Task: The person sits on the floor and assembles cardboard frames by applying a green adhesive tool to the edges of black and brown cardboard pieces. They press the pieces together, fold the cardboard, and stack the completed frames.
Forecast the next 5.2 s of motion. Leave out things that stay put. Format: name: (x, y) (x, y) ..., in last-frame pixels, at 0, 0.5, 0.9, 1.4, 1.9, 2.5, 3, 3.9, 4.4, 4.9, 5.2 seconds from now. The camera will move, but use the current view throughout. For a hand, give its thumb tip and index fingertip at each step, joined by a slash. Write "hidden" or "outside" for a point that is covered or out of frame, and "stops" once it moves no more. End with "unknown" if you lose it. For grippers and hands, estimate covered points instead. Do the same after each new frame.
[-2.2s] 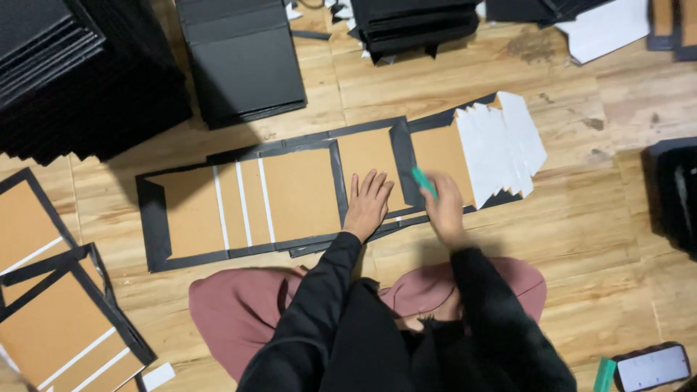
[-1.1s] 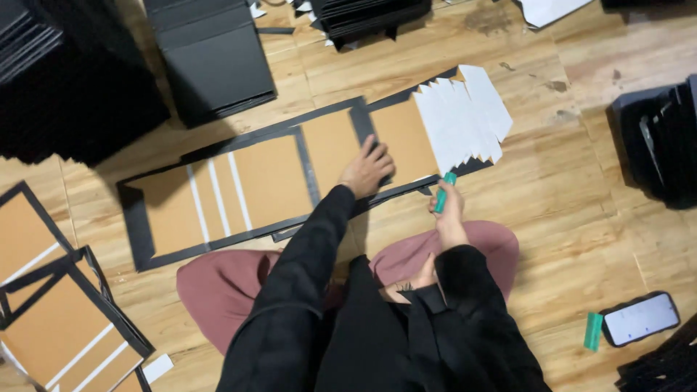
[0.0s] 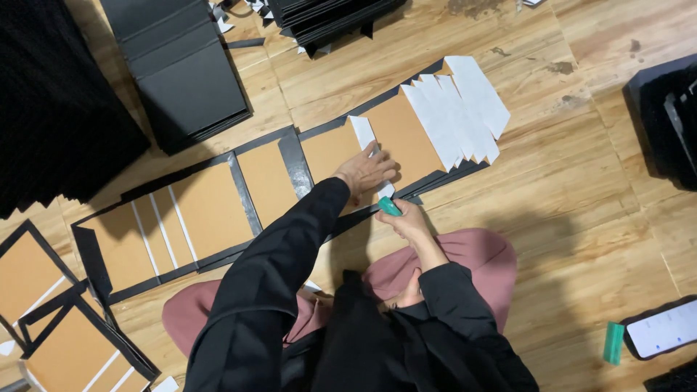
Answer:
green plastic hand tool: (389, 207) (404, 189) (397, 171) (330, 106) (339, 150) (348, 200) (445, 197) (412, 186) (412, 192) (375, 135) (360, 118)
black-edged brown cardboard cover: (328, 151) (319, 137) (314, 149) (305, 146) (302, 149) (308, 151) (307, 179) (283, 201) stops
black-edged brown cardboard cover: (403, 135) (403, 135) (403, 135) (403, 135) (403, 135) (403, 135) (403, 135) (346, 155) (338, 158) stops
left hand: (352, 204)/(387, 176) (360, 179)/(372, 163) (350, 192)/(360, 170) (342, 185)/(342, 180) (335, 182)/(336, 182) (330, 182)/(329, 152) (347, 218)/(360, 198) (388, 168)/(406, 153) (382, 184)/(398, 158) (375, 183)/(378, 170) (368, 178)/(372, 167)
right hand: (377, 214)/(384, 213) (390, 193)/(394, 190) (397, 185)/(407, 167) (332, 115)/(335, 102) (345, 160)/(345, 150) (351, 210)/(353, 199) (435, 184)/(440, 187) (397, 196)/(414, 183) (421, 195)/(420, 193) (379, 145)/(378, 131) (369, 126)/(366, 116)

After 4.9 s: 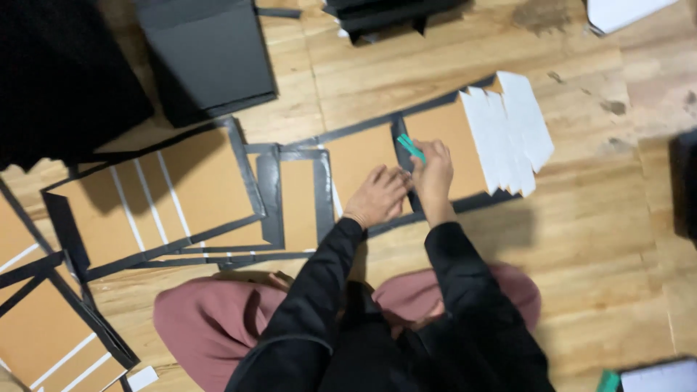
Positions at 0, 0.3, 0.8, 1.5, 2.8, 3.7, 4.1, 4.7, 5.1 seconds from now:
green plastic hand tool: (411, 147) (396, 124) (414, 221) (273, 210) (327, 206) (416, 174) (371, 182) (421, 191) (469, 215)
black-edged brown cardboard cover: (155, 200) (155, 200) (155, 200) (167, 218) (224, 215) (311, 213) (283, 214) (180, 241) (180, 241)
black-edged brown cardboard cover: (264, 201) (264, 201) (264, 201) (250, 195) hidden hidden hidden hidden hidden
black-edged brown cardboard cover: (359, 163) (358, 163) (357, 179) (363, 184) (363, 184) hidden hidden hidden hidden
black-edged brown cardboard cover: (450, 139) (450, 139) (450, 139) (450, 139) (450, 139) (450, 139) (450, 139) (379, 166) (343, 175)
left hand: (403, 201)/(408, 186) (397, 195)/(404, 183) (375, 194)/(366, 162) (254, 245)/(240, 217) (182, 251)/(165, 231) (205, 237)/(177, 228) (184, 226)/(164, 232) (357, 230)/(355, 197) (341, 237)/(343, 207)
right hand: (412, 158)/(415, 143) (404, 135)/(402, 124) (418, 230)/(420, 216) (256, 223)/(283, 209) (307, 220)/(334, 206) (398, 189)/(419, 185) (355, 200)/(377, 190) (398, 192)/(418, 188) (451, 211)/(459, 211)

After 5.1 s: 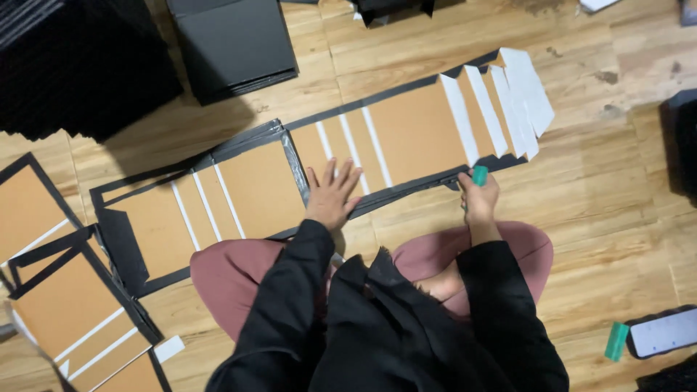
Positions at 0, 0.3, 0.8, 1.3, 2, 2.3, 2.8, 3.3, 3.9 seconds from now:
green plastic hand tool: (479, 176) (472, 180) (468, 177) (487, 171) (494, 170) (486, 165) (451, 157) (437, 165) (421, 108)
black-edged brown cardboard cover: (355, 154) (351, 149) (341, 148) (340, 148) (342, 145) (340, 148) (333, 157) stops
left hand: (362, 198)/(362, 170) (379, 166)/(385, 140) (453, 143)/(468, 139) (456, 135)/(466, 136) (449, 150)/(457, 139) (436, 172)/(457, 137) (427, 162)/(441, 142) (424, 159)/(435, 142) (424, 158)/(429, 145)
right hand: (462, 174)/(469, 173) (453, 174)/(460, 175) (454, 168)/(460, 168) (476, 159)/(481, 159) (500, 155)/(498, 154) (488, 165)/(495, 156) (448, 166)/(454, 152) (441, 176)/(443, 168) (420, 116)/(425, 106)

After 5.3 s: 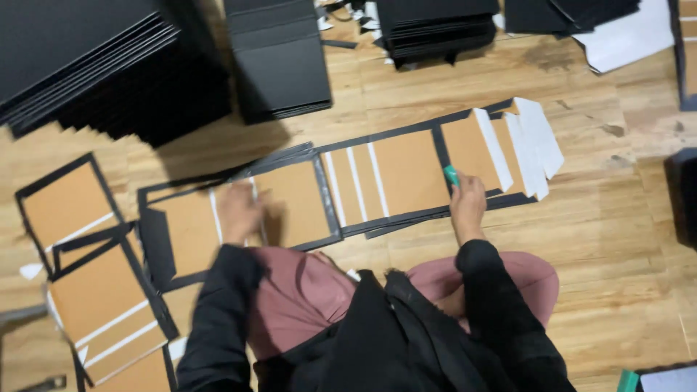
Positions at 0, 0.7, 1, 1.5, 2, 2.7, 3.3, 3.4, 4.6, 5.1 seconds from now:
green plastic hand tool: (451, 176) (328, 197) (322, 190) (324, 188) (460, 158) (355, 175) (521, 194) (522, 201) (522, 182) (518, 185)
black-edged brown cardboard cover: (240, 215) (238, 223) (237, 221) (241, 224) (365, 192) (271, 207) (240, 211) stops
black-edged brown cardboard cover: (466, 149) (466, 149) (466, 149) (466, 149) (466, 149) (466, 149) (395, 176) (390, 176) (369, 174) (358, 180)
left hand: (263, 195)/(253, 188) (156, 256)/(132, 258) (160, 255)/(139, 256) (162, 251)/(137, 260) (271, 203)/(253, 205) (260, 181)/(224, 172) (407, 212)/(410, 185) (402, 212)/(405, 185) (468, 183)/(481, 172) (447, 185)/(465, 169)
right hand: (453, 186)/(458, 174) (315, 202)/(331, 197) (308, 208)/(330, 196) (313, 205)/(326, 190) (449, 175)/(463, 160) (349, 188)/(358, 186) (509, 190)/(516, 192) (507, 195)/(513, 194) (516, 170)/(516, 169) (527, 179)/(520, 174)

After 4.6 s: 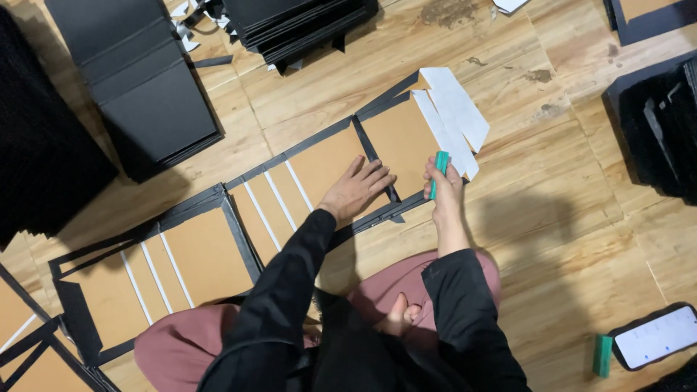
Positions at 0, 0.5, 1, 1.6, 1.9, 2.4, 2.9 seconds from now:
green plastic hand tool: (439, 174) (441, 174) (371, 155) (344, 145) (346, 146) (373, 214) (359, 177)
black-edged brown cardboard cover: (285, 200) (271, 211) (267, 208) (265, 208) (265, 209) (272, 213) (266, 214)
left hand: (381, 191)/(391, 176) (358, 201)/(371, 179) (353, 198)/(362, 182) (347, 195)/(348, 190) (346, 197)/(350, 189) (352, 196)/(355, 181) (334, 215)/(335, 188)
right hand: (428, 163)/(431, 160) (446, 167)/(442, 161) (365, 159)/(367, 144) (345, 154)/(347, 142) (349, 156)/(349, 143) (379, 223)/(376, 209) (360, 182)/(356, 164)

